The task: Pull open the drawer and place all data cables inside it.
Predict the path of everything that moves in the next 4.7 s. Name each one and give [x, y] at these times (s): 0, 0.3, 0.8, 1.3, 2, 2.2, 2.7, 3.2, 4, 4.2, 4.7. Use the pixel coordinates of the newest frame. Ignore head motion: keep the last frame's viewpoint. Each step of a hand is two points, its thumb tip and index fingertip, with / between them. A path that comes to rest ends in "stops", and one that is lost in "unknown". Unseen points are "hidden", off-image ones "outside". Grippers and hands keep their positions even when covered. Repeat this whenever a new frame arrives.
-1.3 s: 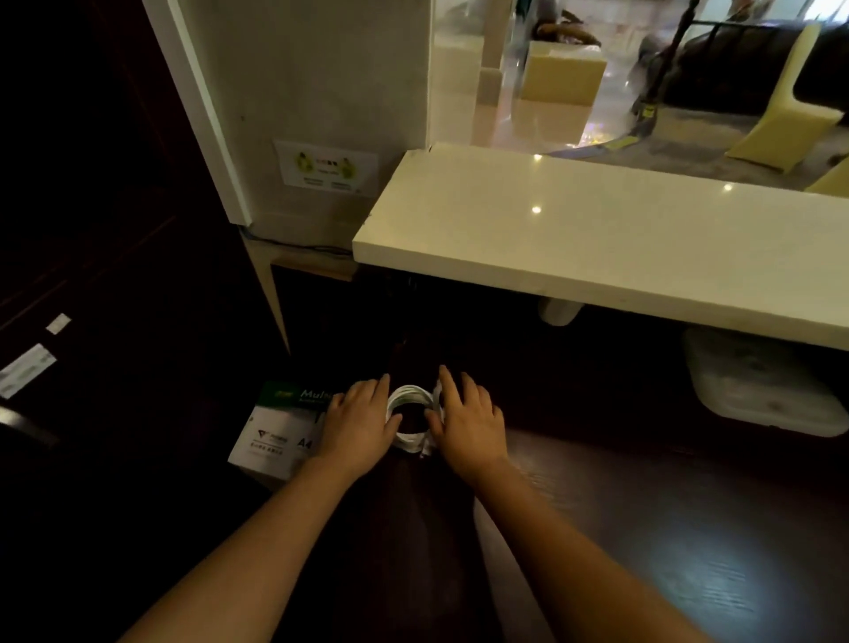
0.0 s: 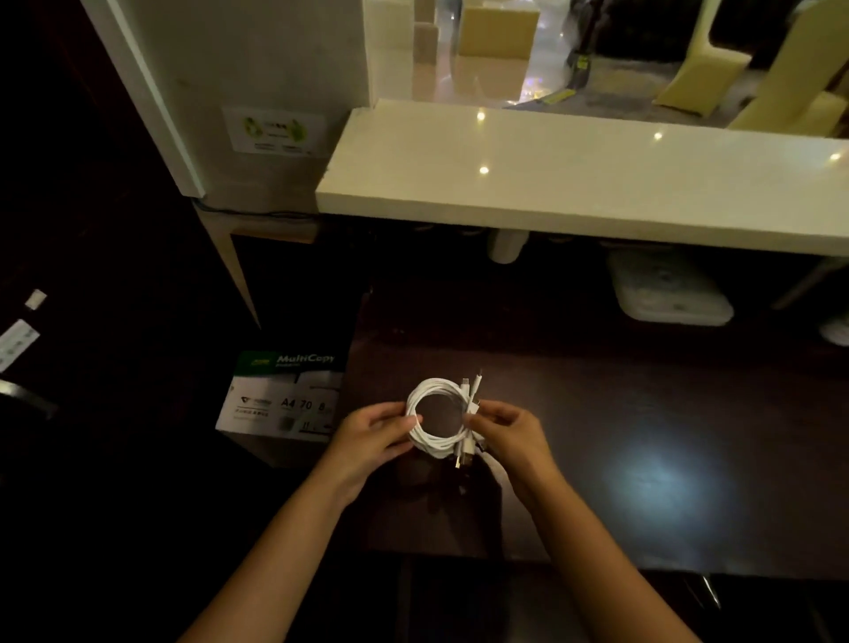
bundle of coiled white data cables: [443, 418] [498, 489] outside outside outside outside outside outside stops
dark wooden drawer with metal handle: [584, 613] [584, 613] [584, 613] [584, 613] [584, 613] [584, 613] [584, 613] [584, 613] outside outside [625, 616]
left hand: [415, 419]/[414, 407] [462, 473]/[463, 458] [523, 639]/[523, 608] outside/[485, 625] [465, 642]/[456, 632] outside/[461, 642] outside outside outside outside outside
right hand: [462, 420]/[463, 407] [515, 482]/[519, 478] [588, 619]/[591, 605] outside [503, 640]/[506, 628] outside/[509, 631] outside outside/[553, 642] outside outside outside

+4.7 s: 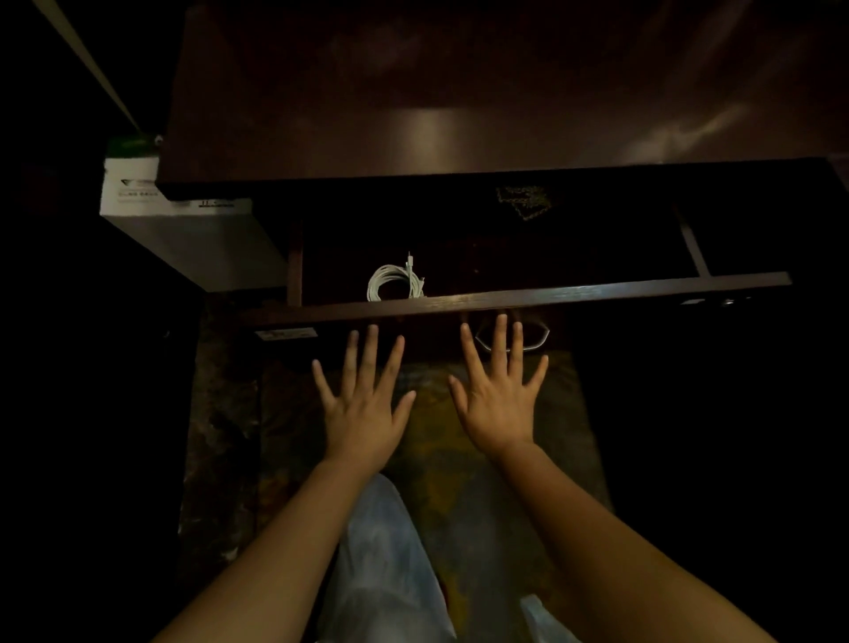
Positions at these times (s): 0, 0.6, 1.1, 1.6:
dark wooden drawer with metal handle: [521, 269] [498, 230] [489, 218] [503, 196]
left hand: [410, 392]/[393, 336] [402, 299]/[388, 248] [405, 266]/[385, 221] [405, 256]/[380, 206]
right hand: [451, 376]/[473, 325] [444, 288]/[458, 242] [435, 260]/[453, 215] [433, 254]/[449, 206]

